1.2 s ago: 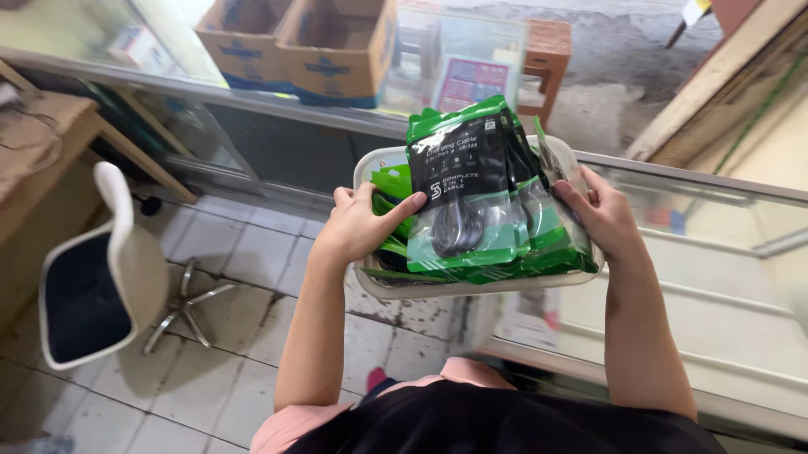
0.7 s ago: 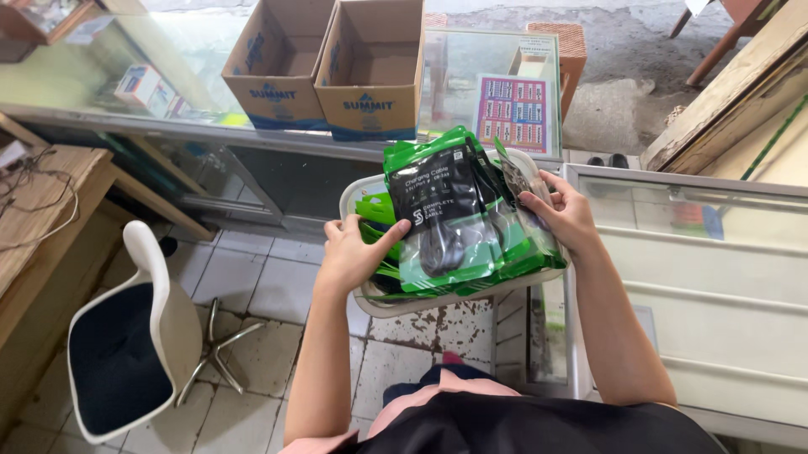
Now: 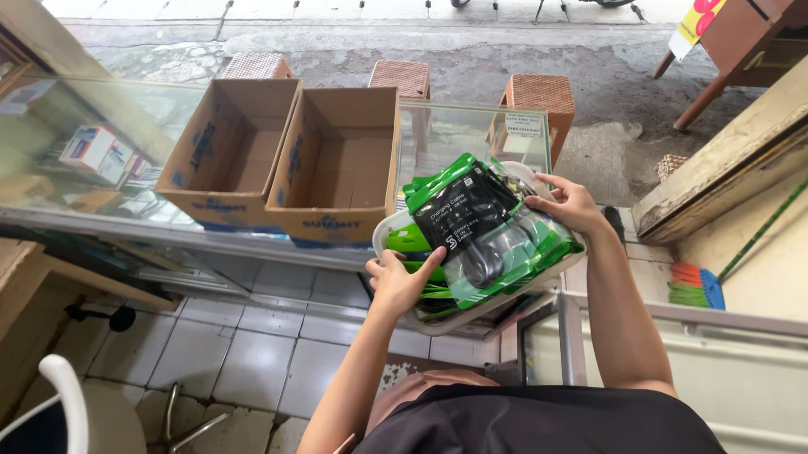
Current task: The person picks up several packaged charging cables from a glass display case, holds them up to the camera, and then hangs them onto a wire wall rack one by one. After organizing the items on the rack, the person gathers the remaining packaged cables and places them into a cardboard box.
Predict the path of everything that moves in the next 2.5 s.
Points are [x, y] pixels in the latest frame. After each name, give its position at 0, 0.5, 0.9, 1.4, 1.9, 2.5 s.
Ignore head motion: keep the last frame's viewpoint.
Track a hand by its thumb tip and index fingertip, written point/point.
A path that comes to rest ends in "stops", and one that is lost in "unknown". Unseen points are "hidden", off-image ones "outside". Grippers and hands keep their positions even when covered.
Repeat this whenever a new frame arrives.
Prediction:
white basket of green packaged charging cables: [477, 242] [474, 214] [480, 197] [503, 219] [495, 245] [494, 243]
left hand: [442, 255]/[393, 257] [452, 220]/[405, 227] [462, 221]/[410, 183] [492, 243]/[458, 180] [483, 252]/[442, 194] [474, 248]/[425, 192]
right hand: [530, 203]/[537, 178] [517, 179]/[520, 159] [545, 160]/[550, 151] [531, 261]/[559, 242] [529, 292]/[586, 283] [518, 284]/[533, 274]

